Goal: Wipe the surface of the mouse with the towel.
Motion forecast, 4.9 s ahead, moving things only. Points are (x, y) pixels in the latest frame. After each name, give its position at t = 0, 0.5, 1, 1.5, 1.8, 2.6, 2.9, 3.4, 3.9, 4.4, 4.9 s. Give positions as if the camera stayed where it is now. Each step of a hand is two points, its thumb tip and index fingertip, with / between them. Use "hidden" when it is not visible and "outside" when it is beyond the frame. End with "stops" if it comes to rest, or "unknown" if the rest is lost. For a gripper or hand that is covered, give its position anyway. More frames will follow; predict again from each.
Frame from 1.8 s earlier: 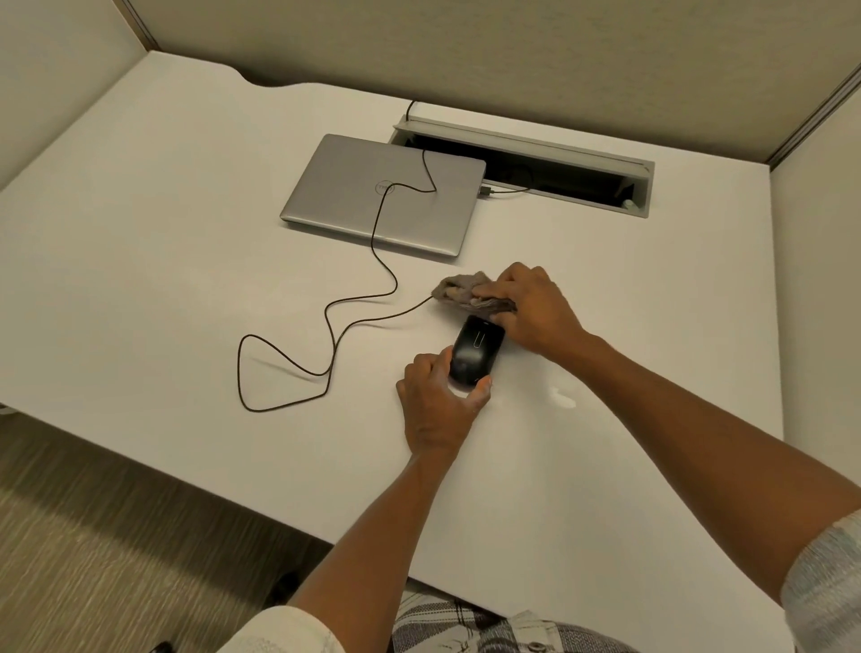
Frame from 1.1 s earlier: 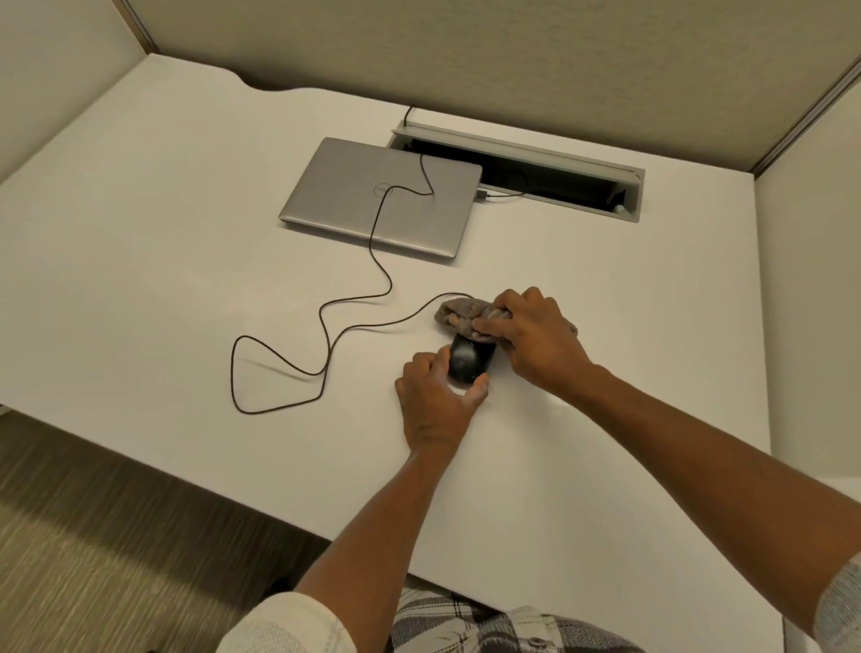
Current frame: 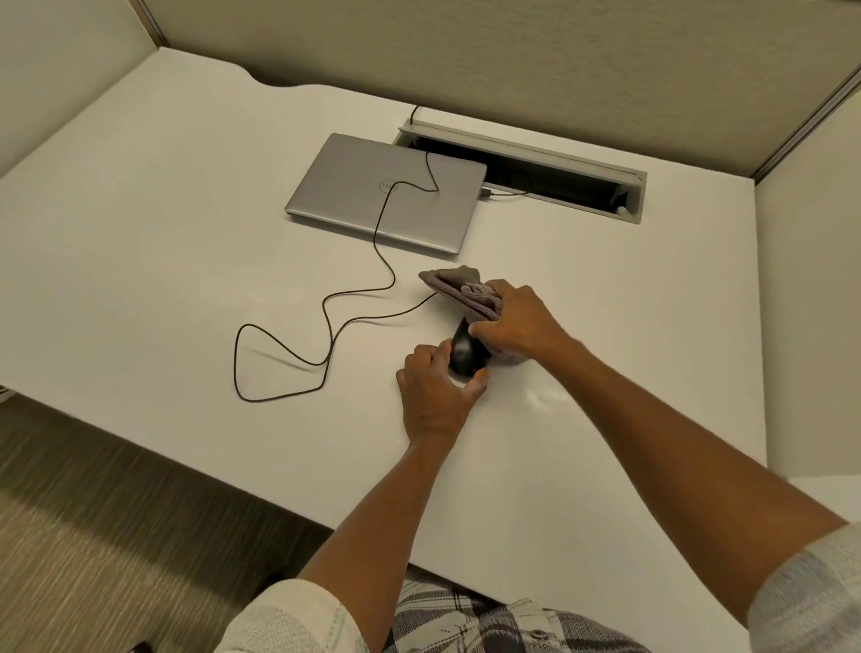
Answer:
gray towel: (467, 294) (497, 270) (494, 299) (507, 269) (494, 302) (530, 337) (561, 332) (501, 341) (551, 343) (554, 346) (531, 276)
black wired mouse: (468, 350) (469, 354) (461, 367) (468, 351) (459, 338) (475, 331) (474, 340) (471, 319) (474, 340) stops
left hand: (482, 372)/(451, 353) (484, 370)/(452, 350) (484, 370)/(452, 366) (484, 371)/(451, 354) (481, 371)/(454, 356) (471, 336)/(442, 353) (471, 337)/(431, 344) (461, 340)/(417, 335) (471, 341)/(412, 328) (472, 341)/(415, 323) (476, 350)/(444, 341)
right hand: (475, 331)/(487, 292) (475, 297)/(493, 284) (465, 338)/(494, 307) (486, 308)/(516, 278) (482, 341)/(507, 309) (498, 373)/(521, 336) (525, 364)/(548, 331) (464, 366)/(491, 336) (517, 370)/(549, 334) (526, 378)/(554, 345) (519, 314)/(546, 288)

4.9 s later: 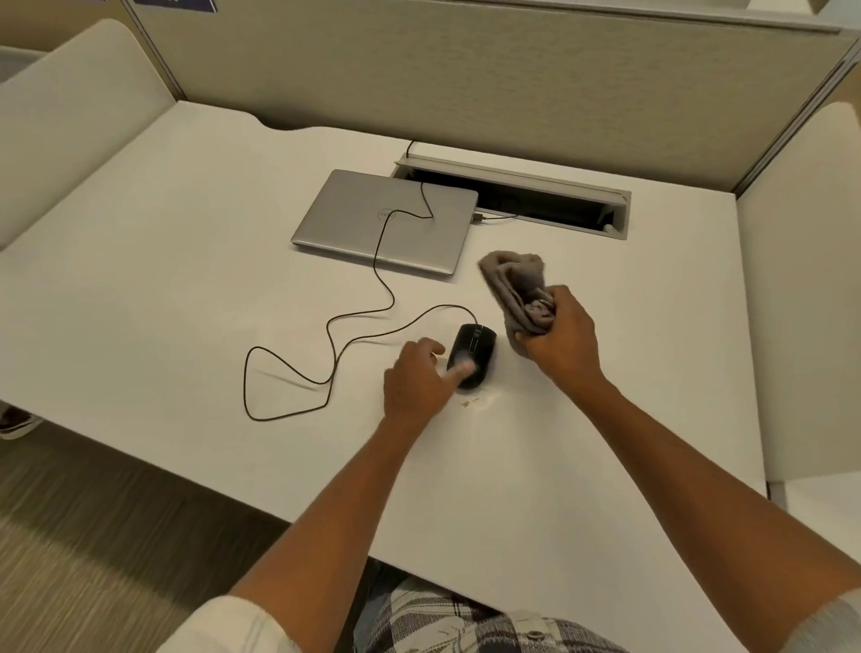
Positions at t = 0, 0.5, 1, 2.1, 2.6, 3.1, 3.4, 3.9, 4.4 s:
gray towel: (519, 292) (461, 327) (455, 339) (459, 340) (498, 365) (491, 362) (508, 377) (538, 355) (543, 339)
black wired mouse: (472, 355) (468, 366) (466, 373) (466, 372) (467, 354) (463, 354) (464, 353) (469, 354) (471, 341)
left hand: (471, 364)/(441, 356) (478, 383)/(442, 356) (476, 384)/(446, 374) (475, 384)/(447, 371) (473, 383)/(443, 355) (474, 382)/(444, 358) (475, 383)/(444, 359) (480, 376)/(441, 354) (483, 355)/(455, 320)
right hand: (510, 328)/(534, 303) (491, 346)/(486, 311) (486, 365)/(468, 327) (495, 362)/(465, 330) (513, 390)/(514, 353) (474, 370)/(481, 330) (482, 356)/(474, 344) (525, 370)/(544, 316) (528, 354)/(537, 324)

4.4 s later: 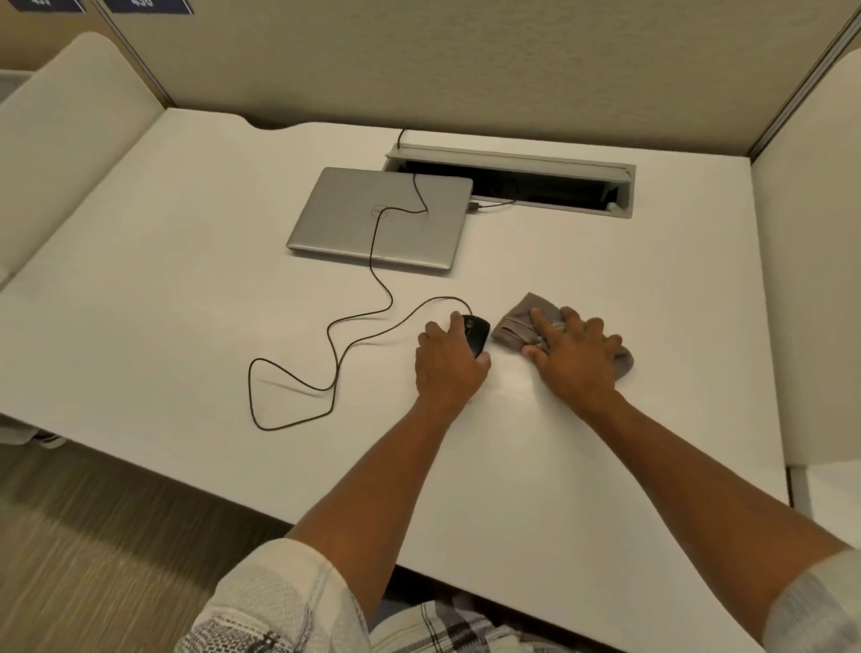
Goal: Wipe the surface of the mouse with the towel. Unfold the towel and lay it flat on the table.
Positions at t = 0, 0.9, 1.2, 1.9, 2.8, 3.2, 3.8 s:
gray towel: (546, 330) (466, 468) (601, 535) (590, 390) (587, 302) (591, 283) (584, 274)
black wired mouse: (474, 335) (448, 335) (459, 362) (459, 372) (452, 385) stops
left hand: (484, 351)/(454, 317) (457, 361)/(439, 317) (463, 391)/(449, 346) (486, 388)/(450, 342) (549, 284)/(538, 283) (559, 265)/(539, 254) (580, 282)/(564, 241)
right hand: (530, 346)/(539, 314) (464, 504)/(451, 467) (624, 555)/(596, 518) (611, 377)/(605, 355) (637, 297)/(642, 297) (633, 285)/(651, 271) (595, 290)/(612, 255)

